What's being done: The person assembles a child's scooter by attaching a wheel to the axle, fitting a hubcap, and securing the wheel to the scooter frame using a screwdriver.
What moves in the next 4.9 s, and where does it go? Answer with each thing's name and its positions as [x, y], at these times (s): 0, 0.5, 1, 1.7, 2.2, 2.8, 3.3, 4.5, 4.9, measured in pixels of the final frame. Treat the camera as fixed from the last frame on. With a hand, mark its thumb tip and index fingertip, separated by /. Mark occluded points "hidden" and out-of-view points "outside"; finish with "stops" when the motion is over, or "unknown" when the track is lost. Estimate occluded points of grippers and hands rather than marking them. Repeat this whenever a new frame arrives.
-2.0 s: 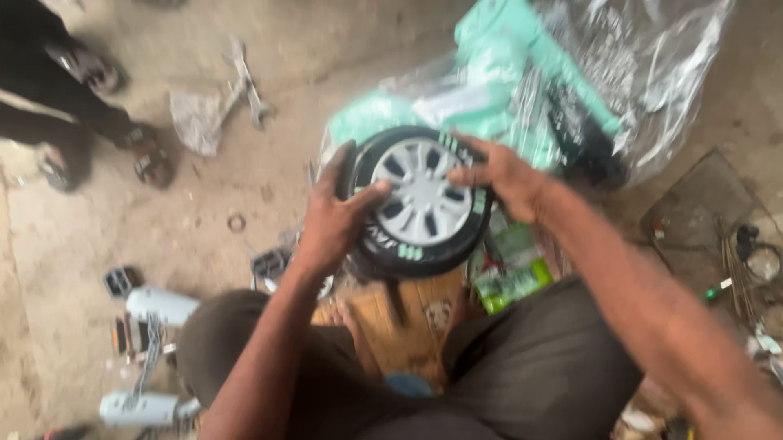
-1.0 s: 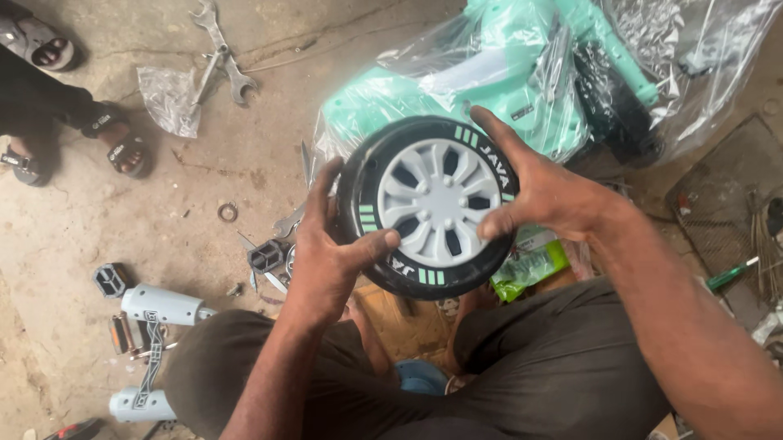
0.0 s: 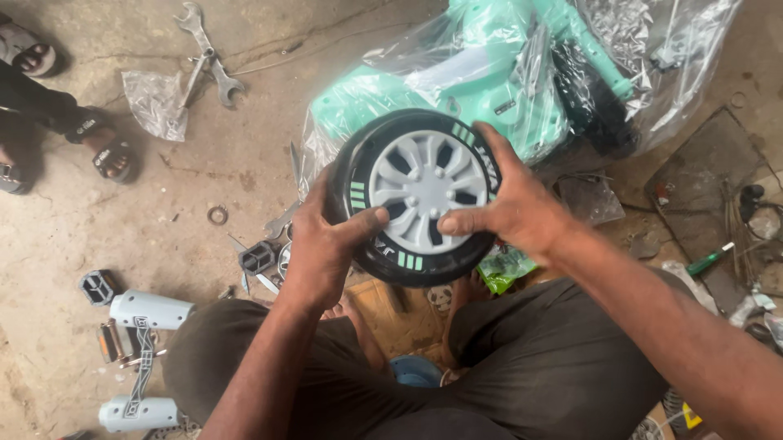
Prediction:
grey plastic hubcap: [428, 192] [423, 184] [423, 190] [421, 180] [430, 189] [513, 73] [482, 145] [449, 183] [458, 178]
left hand: [381, 218]/[352, 163] [375, 194]/[339, 135] [403, 232]/[346, 167] [381, 194]/[339, 139] [343, 162]/[355, 142] [345, 164]/[348, 139] [336, 161]/[347, 140] [348, 156]/[353, 134] [352, 153]/[349, 129]
right hand: [448, 231]/[485, 133] [451, 230]/[490, 136] [461, 239]/[482, 136] [447, 166]/[453, 105] [453, 139]/[442, 121] [555, 45]/[533, 48] [526, 89]/[512, 80] [472, 139]/[465, 126] [478, 130]/[468, 114]

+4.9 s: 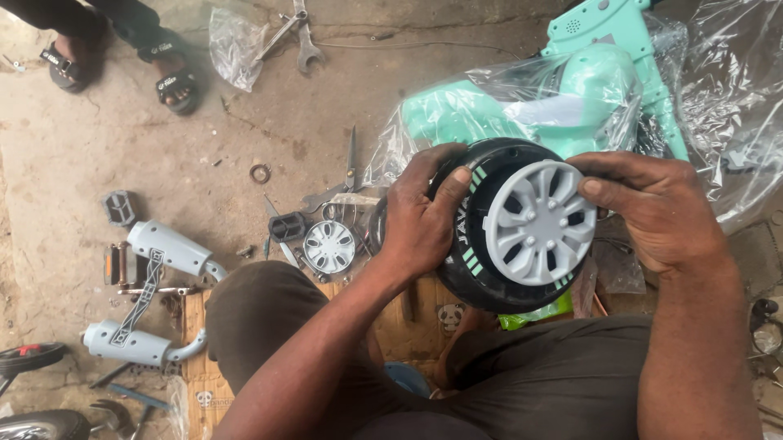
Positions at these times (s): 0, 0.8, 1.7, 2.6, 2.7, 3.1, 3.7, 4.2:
grey plastic hubcap: [541, 222] [527, 227] [562, 223] [523, 231] [523, 226] stops
left hand: [463, 172]/[459, 146] [455, 176]/[455, 153] [450, 179]/[443, 157] [452, 175]/[447, 154] [451, 175]/[446, 154] [451, 177]/[445, 152] [459, 179]/[452, 151] [457, 179]/[452, 152]
right hand: [580, 186]/[572, 166] [563, 188]/[560, 168] [613, 177]/[598, 163] [524, 207]/[544, 171] [507, 228]/[532, 177] [490, 234]/[524, 182] [493, 235]/[523, 192] [496, 225]/[507, 195]

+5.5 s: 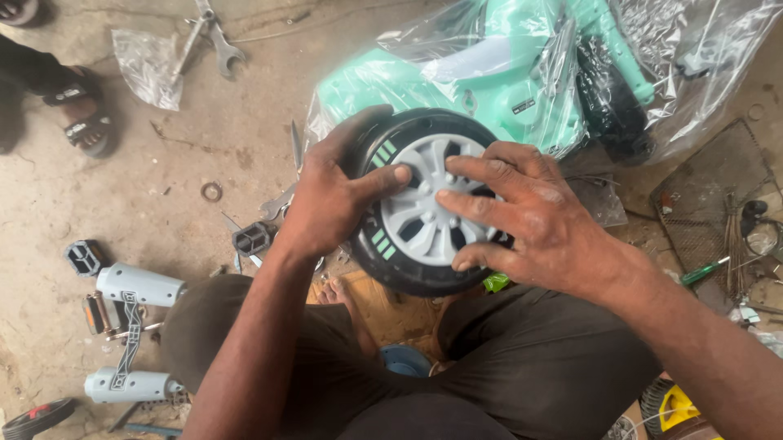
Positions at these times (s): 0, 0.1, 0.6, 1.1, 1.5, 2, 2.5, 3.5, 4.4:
left hand: [406, 176]/[381, 111] [399, 179]/[375, 117] [398, 177]/[381, 117] [402, 174]/[385, 116] [402, 173]/[382, 113] [390, 155]/[386, 114] [390, 151]/[389, 114] stops
right hand: [459, 269]/[444, 204] [460, 270]/[444, 208] [484, 225]/[491, 124] [486, 208]/[491, 126] [460, 257]/[468, 181] [472, 216]/[435, 217] [458, 229]/[432, 223] [436, 232]/[418, 191] [465, 226]/[425, 233]

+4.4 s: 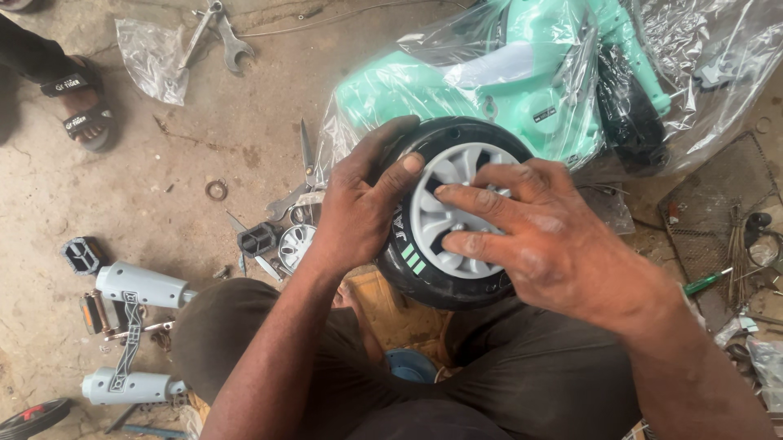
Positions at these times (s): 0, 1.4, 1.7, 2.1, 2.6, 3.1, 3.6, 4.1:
grey plastic hubcap: [471, 210] [473, 212] [472, 217] [470, 223] [467, 219] [470, 201] [468, 189] [458, 208]
left hand: [417, 161]/[412, 124] [435, 203]/[397, 136] [409, 201]/[385, 157] [409, 210]/[380, 160] [425, 216]/[379, 155] [422, 185]/[418, 129] [421, 177]/[434, 142] [451, 210]/[434, 155]
right hand: [491, 240]/[452, 247] [499, 249]/[467, 251] [489, 278]/[468, 247] [499, 269]/[472, 252] [488, 278]/[469, 246] [490, 217]/[497, 188] [499, 208]/[504, 133] [500, 223]/[492, 166]

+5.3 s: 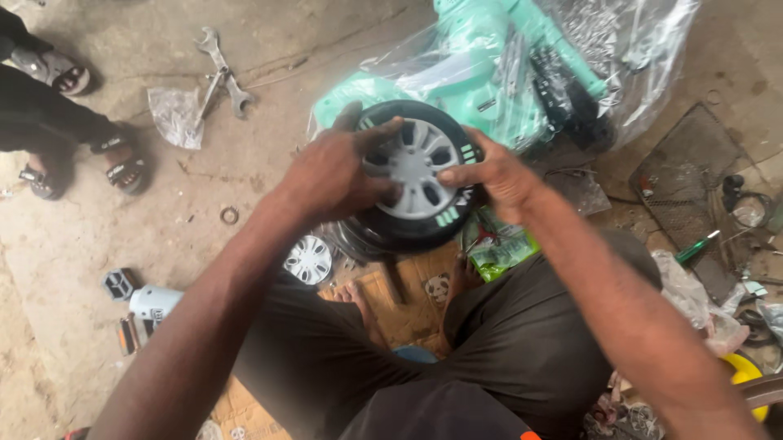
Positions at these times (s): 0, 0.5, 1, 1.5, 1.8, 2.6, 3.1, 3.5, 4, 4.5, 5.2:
grey plastic hubcap: [412, 169] [409, 159] [408, 165] [403, 158] [403, 157] [400, 147] [398, 152] [401, 149] [406, 157] [403, 188] [402, 205]
black JAVA scooter wheel: [407, 177] [404, 169] [402, 173] [400, 166] [399, 167] [397, 160] [398, 162] [396, 160] [400, 166] [398, 195] [396, 209]
mint green scooter in plastic wrap: [471, 83] [471, 83] [471, 83] [471, 83] [471, 83] [471, 83] [471, 83] [471, 83] [471, 77] [464, 84] [459, 98]
left hand: [394, 200]/[398, 127] [389, 179]/[401, 116] [368, 142]/[356, 132] [375, 125]/[316, 84] [358, 156]/[321, 137] [359, 156]/[312, 132] [382, 159]/[320, 115] [329, 117]/[293, 100] [308, 139]/[321, 155] [348, 146]/[364, 145] [365, 156]/[376, 155]
right hand: [443, 180]/[443, 131] [442, 138]/[439, 134] [443, 154]/[427, 143] [439, 184]/[436, 163] [446, 122]/[439, 118] [439, 154]/[452, 110] [426, 170]/[446, 114] [453, 97]/[440, 97] [493, 126]/[514, 128] [509, 150]/[499, 156] [539, 137]/[511, 119]

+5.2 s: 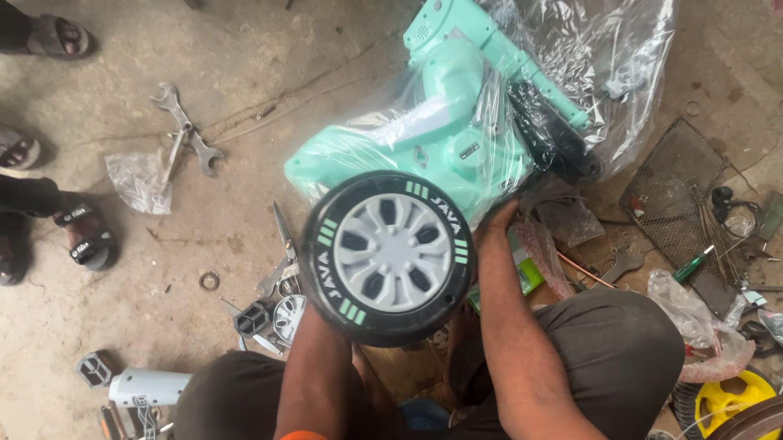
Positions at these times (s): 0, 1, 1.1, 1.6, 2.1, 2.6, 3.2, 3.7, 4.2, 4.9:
grey plastic hubcap: [393, 253] [564, 106] [598, 95] hidden hidden hidden hidden hidden hidden hidden
black JAVA scooter wheel: [387, 258] [535, 137] [561, 135] [739, 50] outside outside outside [735, 84] [506, 166] [513, 182]
mint green scooter in plastic wrap: [440, 137] [423, 170] [426, 171] [501, 151] [559, 92] [538, 102] [497, 37] [404, 104] [369, 175] [335, 213]
left hand: [349, 208]/[360, 204] [374, 173]/[384, 153] [383, 172]/[395, 153] [423, 147]/[439, 139] [472, 149]/[462, 129] [493, 142]/[490, 114] [349, 261]/[342, 239] [183, 237]/[175, 215] [273, 150]/[270, 137] [329, 129]/[321, 116]
right hand: [527, 173]/[495, 153] [546, 233]/[554, 216] [526, 263]/[526, 250] [462, 300]/[460, 253] [585, 264]/[547, 223] [668, 229]/[665, 203] [750, 64]/[662, 33] [633, 143]/[576, 77] [487, 205]/[431, 164] [510, 174]/[469, 149]

